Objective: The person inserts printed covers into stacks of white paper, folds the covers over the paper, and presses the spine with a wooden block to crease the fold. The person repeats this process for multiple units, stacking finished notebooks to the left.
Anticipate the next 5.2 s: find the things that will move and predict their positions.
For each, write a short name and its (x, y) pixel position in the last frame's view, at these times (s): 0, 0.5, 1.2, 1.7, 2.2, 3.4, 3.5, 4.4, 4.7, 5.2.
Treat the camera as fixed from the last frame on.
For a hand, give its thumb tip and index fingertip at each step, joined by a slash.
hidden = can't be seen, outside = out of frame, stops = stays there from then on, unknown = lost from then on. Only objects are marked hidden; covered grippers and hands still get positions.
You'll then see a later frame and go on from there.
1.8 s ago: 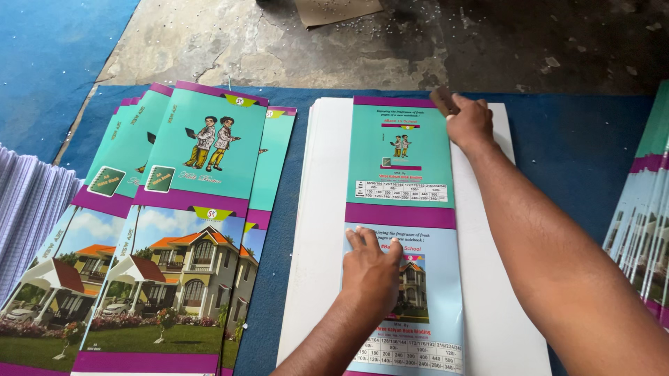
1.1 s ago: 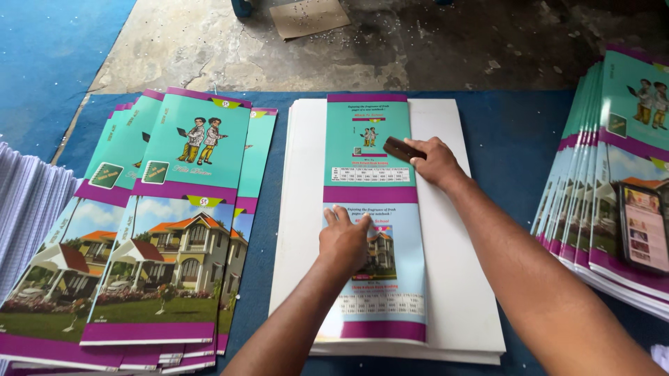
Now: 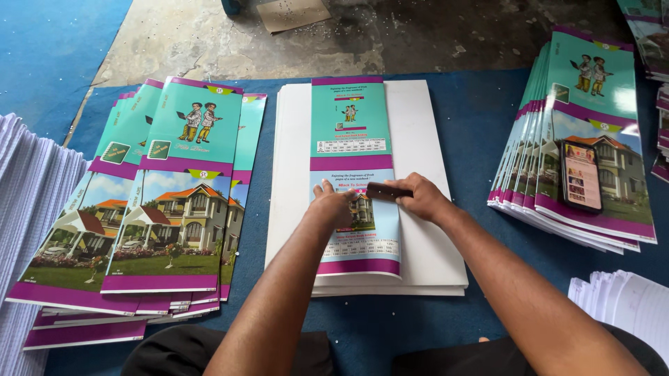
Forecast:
teal and purple printed notebook cover: (352, 167) (351, 167) (351, 170) (352, 165) (351, 163) (321, 155) (312, 154) (267, 123) (246, 136) (202, 150)
dark wooden block: (389, 192) (393, 217) (402, 268) (418, 248) (472, 225) hidden hidden hidden hidden (492, 266)
left hand: (344, 219)/(356, 189) (358, 233)/(353, 188) (355, 228)/(351, 188) (352, 216)/(352, 194) (371, 219)/(367, 203) (352, 205)/(348, 188) (341, 202)/(337, 185) (252, 173)/(243, 140) (217, 169)/(222, 145) (149, 195)/(160, 182)
right hand: (398, 202)/(384, 183) (404, 226)/(385, 210) (419, 270)/(395, 260) (426, 253)/(407, 237) (470, 221)/(471, 219) (437, 225)/(455, 210) stops

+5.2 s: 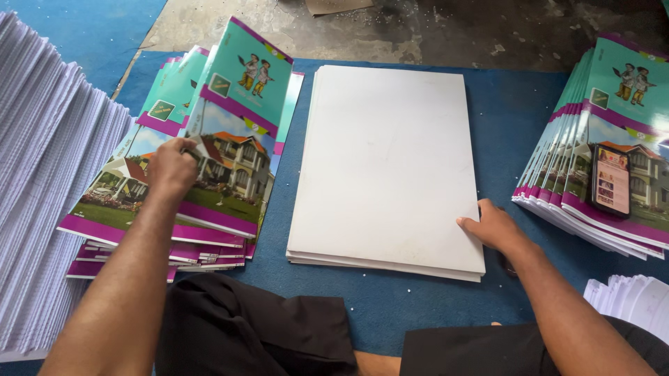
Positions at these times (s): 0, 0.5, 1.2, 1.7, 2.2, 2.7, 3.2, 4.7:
teal and purple printed notebook cover: (236, 123) (219, 138) stops
printed notebook cover with white reverse: (389, 160) (389, 160) (390, 159) (394, 155) (397, 159) (412, 167) (411, 170) (395, 151)
left hand: (184, 161)/(194, 149) (176, 186)/(172, 164) (194, 184)/(187, 171) (282, 179)/(271, 167) (313, 195)/(303, 180) (333, 198)/(324, 179) (348, 202)/(341, 181) (365, 178)/(363, 182)
right hand: (460, 222)/(480, 207) (460, 222)/(482, 206) (454, 220)/(478, 210) (468, 198)/(478, 190) (475, 203)/(485, 185) (500, 181)/(505, 173) (463, 175)/(470, 161) (373, 199)/(372, 178)

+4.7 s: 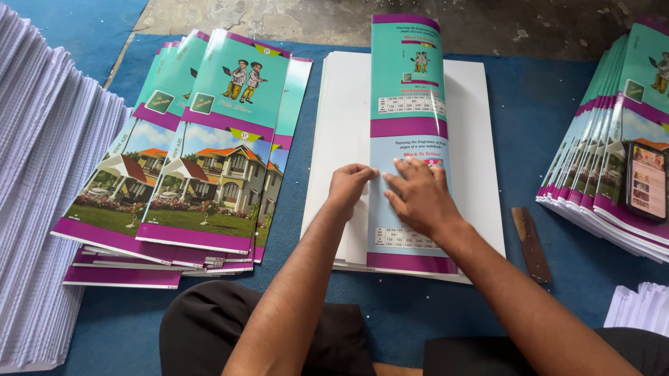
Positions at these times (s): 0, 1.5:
left hand: (377, 171)/(374, 175) (353, 177)/(348, 168)
right hand: (388, 193)/(386, 172) (395, 168)/(413, 136)

